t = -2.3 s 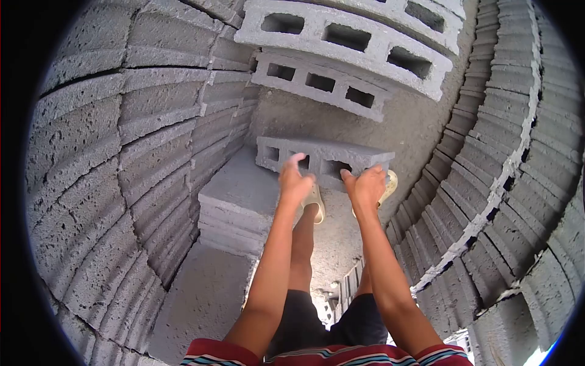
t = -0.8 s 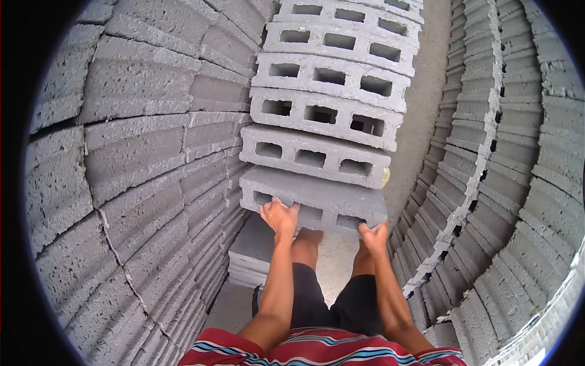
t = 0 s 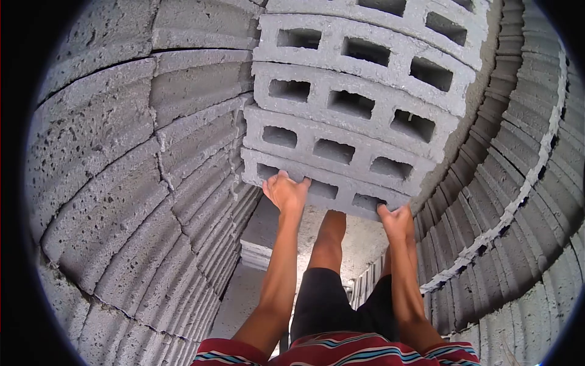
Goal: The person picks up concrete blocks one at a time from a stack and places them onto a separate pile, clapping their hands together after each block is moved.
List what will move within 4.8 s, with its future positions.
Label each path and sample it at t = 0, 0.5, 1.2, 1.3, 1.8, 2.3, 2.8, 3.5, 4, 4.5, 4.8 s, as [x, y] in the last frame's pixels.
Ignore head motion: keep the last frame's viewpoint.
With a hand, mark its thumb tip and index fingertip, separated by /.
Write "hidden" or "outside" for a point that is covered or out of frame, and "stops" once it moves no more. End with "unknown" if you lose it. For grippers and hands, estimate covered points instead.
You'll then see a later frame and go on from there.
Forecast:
gray hollow concrete block: [324, 189] [324, 186] [323, 188] [316, 189] [320, 184] [324, 180] stops
left hand: [304, 180]/[291, 181] [283, 192]/[264, 189] [279, 177]/[271, 175] [279, 175]/[271, 174] [263, 178]/[266, 174] [288, 183]/[297, 168] [274, 207]/[288, 200] [326, 331]/[354, 317] [333, 365]/[332, 354] outside outside
right hand: [381, 208]/[392, 199] [379, 201]/[395, 188] [383, 202]/[392, 191] [371, 206]/[385, 189] [382, 206]/[387, 195] [378, 209]/[383, 193] [389, 225]/[408, 209] outside/[336, 351] [335, 354]/[308, 346] [294, 353]/[291, 338] outside

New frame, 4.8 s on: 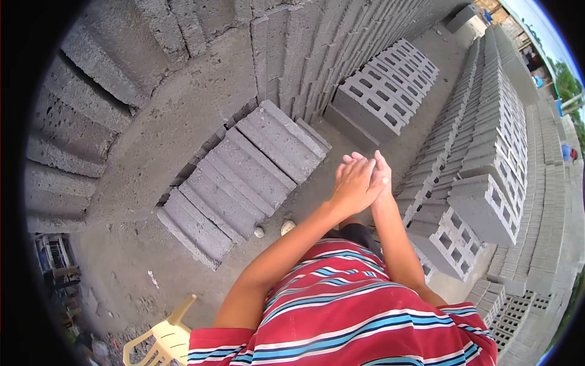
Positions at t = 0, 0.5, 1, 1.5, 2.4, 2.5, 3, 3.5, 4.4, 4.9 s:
left hand: [382, 181]/[368, 162] [284, 105]/[266, 98] [370, 98]/[358, 96] [372, 78]/[354, 76] outside outside [162, 0]/outside outside outside outside
right hand: [377, 154]/[354, 153] [310, 168]/[304, 173] [369, 161]/[365, 163] [409, 222]/[407, 227] [425, 186]/[424, 190] [427, 191]/[427, 195] [416, 148]/[416, 151] [415, 172]/[415, 176] [414, 169]/[414, 173] [419, 209]/[418, 212]

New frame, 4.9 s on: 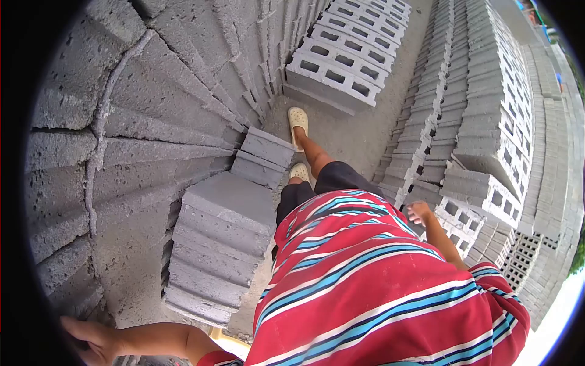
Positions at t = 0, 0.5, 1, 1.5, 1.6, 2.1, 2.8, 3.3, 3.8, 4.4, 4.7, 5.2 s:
gray hollow concrete block: [269, 146] [269, 146] [269, 146] [269, 146] [269, 146] [271, 142] [277, 137] [277, 140] [311, 151] [317, 144] [317, 146] [314, 148]
right hand: [408, 206]/[407, 207] [386, 165]/[387, 163] [315, 151]/[314, 153] [305, 154]/[307, 157] [305, 144]/[307, 149] [308, 169]/[309, 170] [318, 165]/[316, 167] [319, 166]/[318, 168] [332, 153]/[331, 163] [315, 157]/[329, 149] [315, 161]/[326, 158] [307, 162]/[328, 161]

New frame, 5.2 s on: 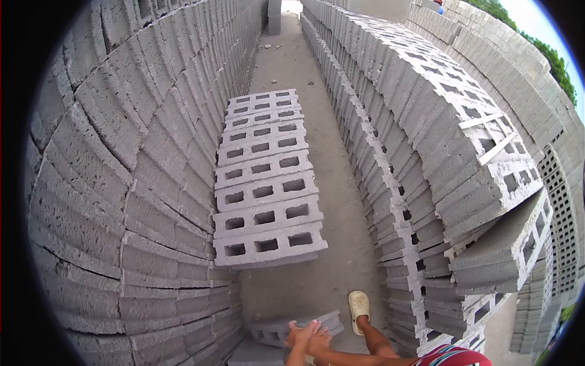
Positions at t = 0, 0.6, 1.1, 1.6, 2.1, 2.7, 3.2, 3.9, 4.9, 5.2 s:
gray hollow concrete block: [294, 329] [299, 323] [305, 310] [306, 304] [284, 283] [284, 282] [292, 289] [276, 276] stops
left hand: [317, 324]/[294, 323] [284, 331]/[265, 330] [297, 321]/[283, 327] [296, 314]/[290, 320] [272, 286]/[265, 289] [272, 272]/[269, 271] [272, 278]/[262, 276] [256, 332]/[252, 334] [238, 359]/[229, 363] [233, 352]/[225, 358]
right hand: [300, 339]/[320, 324] [315, 337]/[335, 320] [333, 304]/[344, 288] [337, 295]/[347, 281] [315, 283]/[327, 271] [308, 275]/[315, 271] [314, 276]/[314, 271] [330, 327]/[335, 323] [265, 357]/[276, 351] [265, 353]/[279, 349]

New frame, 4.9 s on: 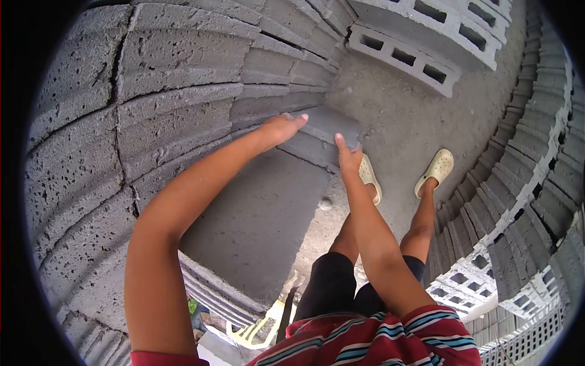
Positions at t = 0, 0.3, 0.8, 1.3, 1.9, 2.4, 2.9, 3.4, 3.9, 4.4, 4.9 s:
gray hollow concrete block: [322, 131] [322, 131] [324, 127] [383, 126] [390, 133] [393, 141] [400, 127] [392, 88] stops
left hand: [307, 116]/[288, 120] [305, 107]/[286, 113] [301, 97]/[288, 110] [384, 120]/[367, 116] [426, 137]/[414, 134] [381, 139]/[365, 140] [391, 122]/[380, 123] [383, 78]/[373, 75] [382, 78]/[371, 76] [385, 74]/[372, 68] [365, 69]/[363, 84]
right hand: [337, 134]/[351, 137] [340, 130]/[356, 136] [349, 123]/[359, 129] [423, 114]/[430, 129] [415, 124]/[438, 132] [430, 145]/[447, 141] [445, 142]/[452, 142] [433, 107]/[439, 111] [431, 104]/[437, 112] [431, 101]/[439, 110] [428, 102]/[432, 101]

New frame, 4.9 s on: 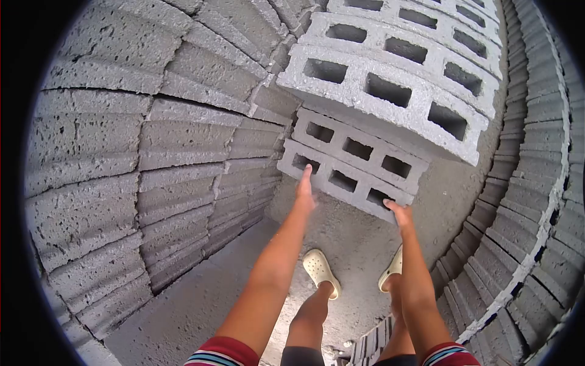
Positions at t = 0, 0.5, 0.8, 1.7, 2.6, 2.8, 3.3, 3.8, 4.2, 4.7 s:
gray hollow concrete block: [174, 320] [174, 320] [174, 320] [174, 320] [193, 326] [190, 323] [191, 318] [193, 325] outside [355, 303]
left hand: [310, 169]/[311, 183] [307, 165]/[305, 168] [308, 167]/[303, 179] unknown
right hand: [386, 204]/[393, 198] [385, 205]/[388, 202] [383, 202]/[392, 203] outside/[231, 363] outside outside outside outside unknown

